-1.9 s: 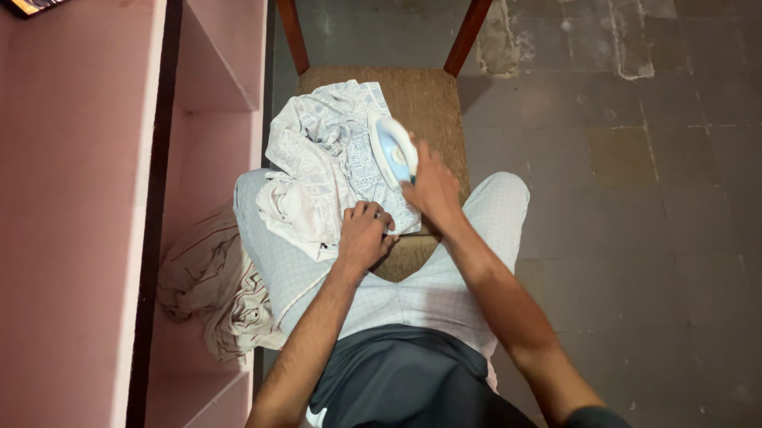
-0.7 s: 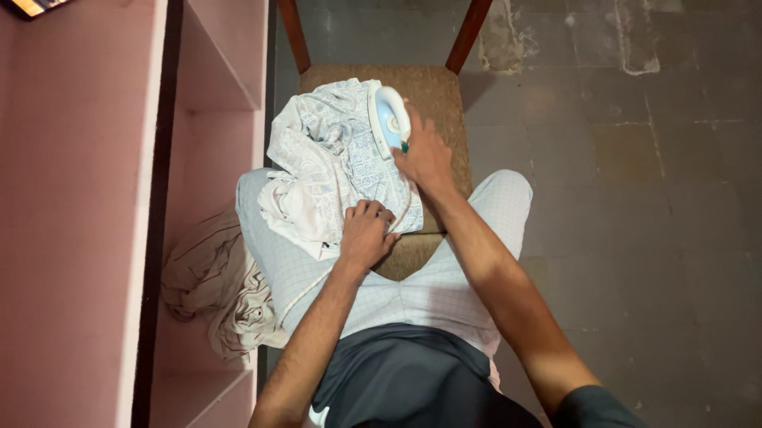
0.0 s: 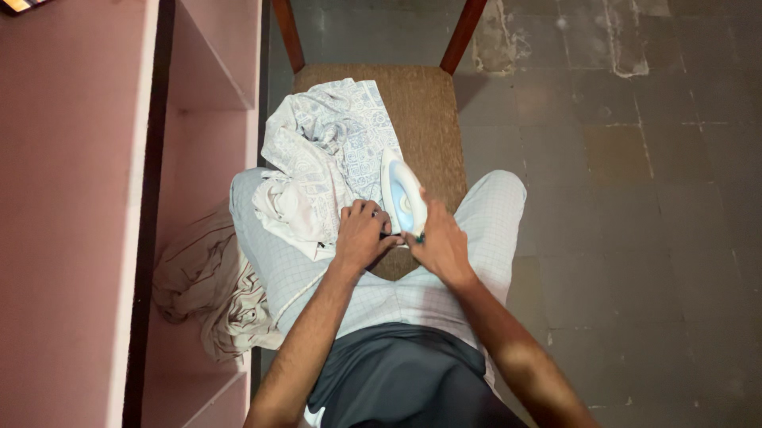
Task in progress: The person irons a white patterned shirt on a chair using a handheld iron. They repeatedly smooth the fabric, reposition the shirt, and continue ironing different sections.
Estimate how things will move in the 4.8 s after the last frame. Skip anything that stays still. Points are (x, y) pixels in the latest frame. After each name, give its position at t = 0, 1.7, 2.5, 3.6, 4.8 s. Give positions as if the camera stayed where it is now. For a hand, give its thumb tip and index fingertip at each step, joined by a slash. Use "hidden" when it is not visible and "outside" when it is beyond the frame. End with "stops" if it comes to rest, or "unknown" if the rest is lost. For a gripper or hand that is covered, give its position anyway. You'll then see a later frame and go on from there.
white and blue iron: (404, 196) (480, 175) (481, 160) (415, 198) (461, 185)
white patterned shirt: (326, 164) (448, 99) (375, 119) (364, 140) hidden
left hand: (402, 243)/(386, 232) (387, 42)/(370, 18) (305, 132)/(326, 118) (343, 94)/(345, 75) unknown
right hand: (405, 234)/(425, 189) (475, 191)/(495, 180) (479, 188)/(499, 179) (425, 218)/(433, 203) (476, 218)/(482, 201)

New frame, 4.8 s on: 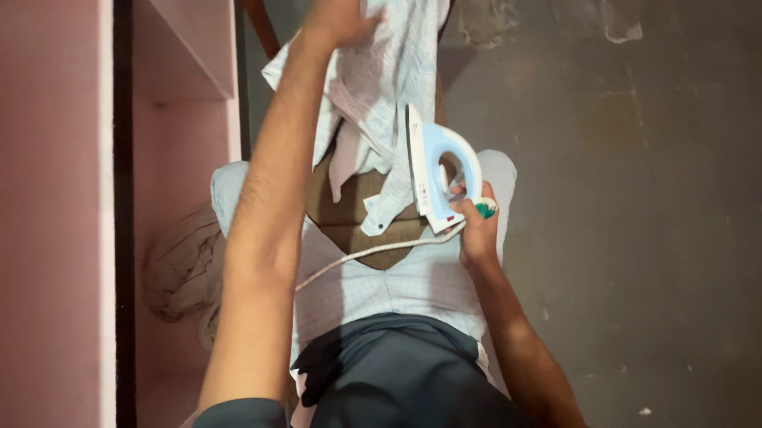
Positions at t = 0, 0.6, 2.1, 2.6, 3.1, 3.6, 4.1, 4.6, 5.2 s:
white and blue iron: (442, 170) (391, 177) (359, 264) (406, 290) (403, 231) (419, 193) (399, 114) (425, 98) (317, 179)
white patterned shirt: hidden (365, 87) (421, 100) (388, 92) (387, 106) (365, 103) (354, 99) (347, 106) (369, 100)
right hand: (458, 203)/(464, 185) (403, 195)/(402, 185) (417, 284)/(377, 253) (459, 291)/(417, 267) (443, 252)/(430, 215) (449, 210)/(435, 191) (423, 119)/(406, 123) (443, 104)/(433, 106) (317, 219)/(335, 178)

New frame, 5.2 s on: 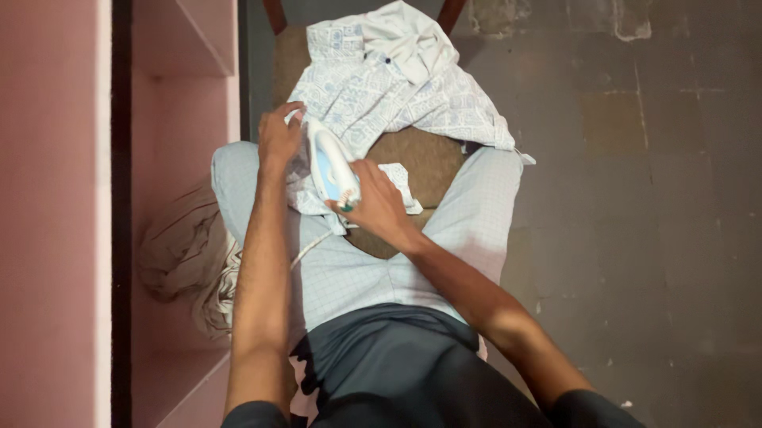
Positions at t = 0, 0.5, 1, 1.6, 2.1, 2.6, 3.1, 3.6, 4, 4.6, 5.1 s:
white and blue iron: (331, 164) (334, 169) (368, 116) (377, 113) (476, 157) (432, 157) (375, 166) (401, 139) (432, 126) (404, 131) (382, 174)
white patterned shirt: (387, 86) (381, 91) (377, 81) (372, 66) (370, 81) (368, 89) (383, 74) (365, 61) (358, 71) (367, 74) (379, 77)
left hand: (299, 115)/(299, 104) (336, 136)/(300, 114) (360, 73)/(347, 59) (356, 197)/(344, 166) (410, 194)/(407, 177) (349, 170)/(359, 165) (350, 99)/(359, 84) (315, 58)/(300, 20) (376, 227)/(385, 194) (426, 256)/(419, 244) (334, 121)/(321, 101)
right hand: (329, 206)/(349, 164) (413, 113)/(440, 81) unknown

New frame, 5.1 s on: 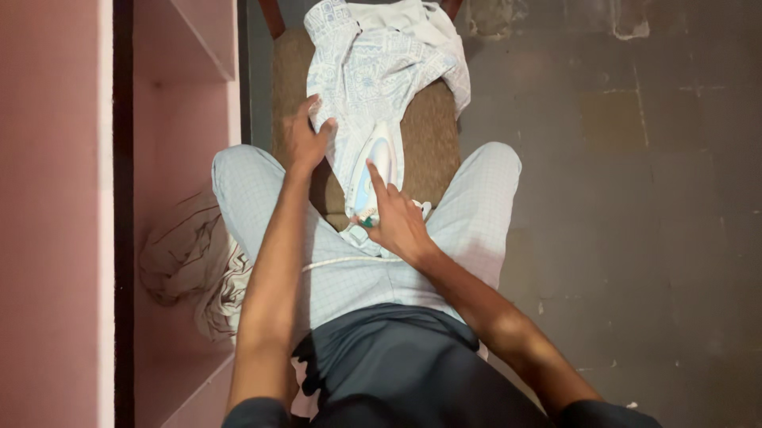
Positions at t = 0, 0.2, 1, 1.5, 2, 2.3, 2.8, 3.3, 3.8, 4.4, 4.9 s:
white and blue iron: (375, 175) (373, 163) (383, 176) (383, 176) (383, 176) (383, 176) (392, 181) (428, 178) (417, 177) (453, 167) (460, 166)
white patterned shirt: (375, 81) (376, 78) (383, 83) (367, 75) (363, 92) (361, 94) (367, 96) (373, 94) (346, 120) (332, 95) (312, 109)
left hand: (331, 125)/(318, 106) (330, 109)/(333, 98) (332, 77)/(297, 74) (277, 55)/(281, 47) (247, 114)/(245, 105) (261, 130)/(244, 127) (334, 157)/(337, 127) (295, 153)/(295, 114) (277, 197)/(273, 179) (301, 54)/(274, 26) (395, 167)/(394, 142)
right hand: (355, 223)/(374, 159) (344, 196)/(384, 137) (379, 208)/(406, 180) (403, 190)/(407, 192) (443, 122)/(449, 113) (439, 117)/(452, 88) (394, 190)/(410, 149) (427, 193)/(441, 148) (420, 185)/(430, 144) (448, 192)/(461, 157) (453, 192)/(470, 158)

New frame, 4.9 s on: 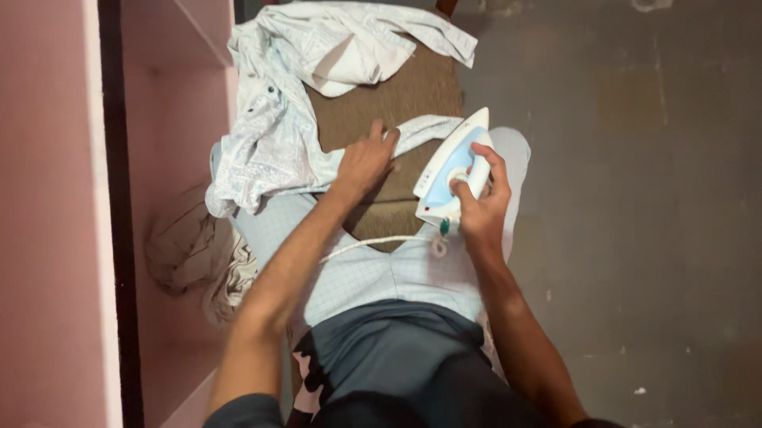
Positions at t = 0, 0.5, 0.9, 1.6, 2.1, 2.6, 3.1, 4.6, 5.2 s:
white and blue iron: (455, 170) (468, 173) (402, 182) (403, 175) (387, 188) (408, 146) (400, 108) (381, 117) (363, 117)
white patterned shirt: (304, 95) (321, 89) (328, 86) (315, 85) (321, 103) (326, 98) (324, 97) (322, 97) (318, 94)
left hand: (393, 155)/(392, 128) (405, 86)/(403, 65) (317, 178)/(314, 97) (349, 158)/(348, 148) (355, 194)/(360, 188) (346, 196)/(330, 110) (341, 200)/(322, 110) (350, 141)/(339, 92) (329, 37)/(331, 27)
right hand: (454, 183)/(472, 146) (458, 195)/(474, 153) (406, 191)/(429, 145) (423, 163)/(442, 125) (398, 176)/(411, 142) (414, 147)/(433, 120) (411, 102)/(425, 76) (390, 114)/(399, 79) (373, 114)/(381, 79)

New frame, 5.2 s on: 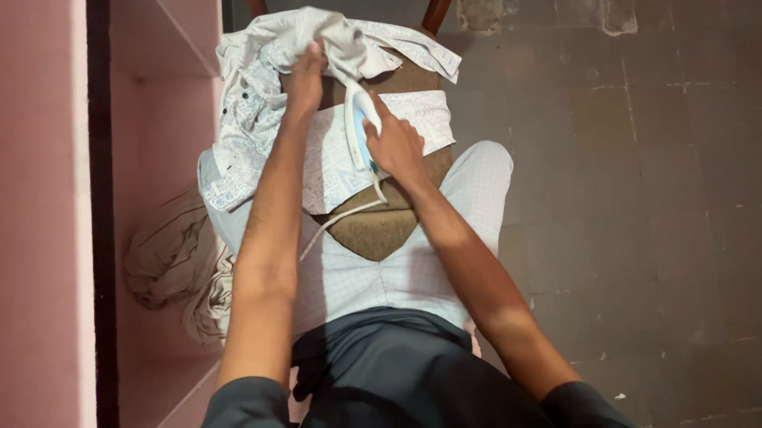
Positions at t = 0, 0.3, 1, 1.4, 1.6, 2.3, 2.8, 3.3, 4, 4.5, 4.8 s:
white and blue iron: (362, 126) (364, 147) (348, 143) (375, 157) (388, 118) (409, 121) (419, 151) (422, 107) (406, 177) (416, 108) (443, 129)
white patterned shirt: (312, 105) (311, 108) (311, 108) (311, 108) (311, 108) (311, 108) (311, 108) (311, 108) (318, 108) (329, 99) (329, 99)
left hand: (324, 51)/(326, 41) (305, 78)/(314, 70) (326, 187)/(302, 130) (322, 200)/(322, 139) (321, 201)/(329, 146) (370, 152)/(369, 121) (394, 185)/(376, 123) (389, 185)/(376, 123) (420, 91)/(414, 82) (392, 82)/(396, 67) (356, 192)/(342, 125)
right hand: (367, 126)/(374, 92) (367, 150)/(373, 115) (351, 147)/(360, 113) (383, 163)/(391, 129) (394, 118)/(404, 87) (416, 116)/(435, 89) (427, 145)/(442, 124) (430, 96)/(441, 77) (402, 177)/(424, 154) (420, 102)/(442, 83) (454, 116)/(469, 104)

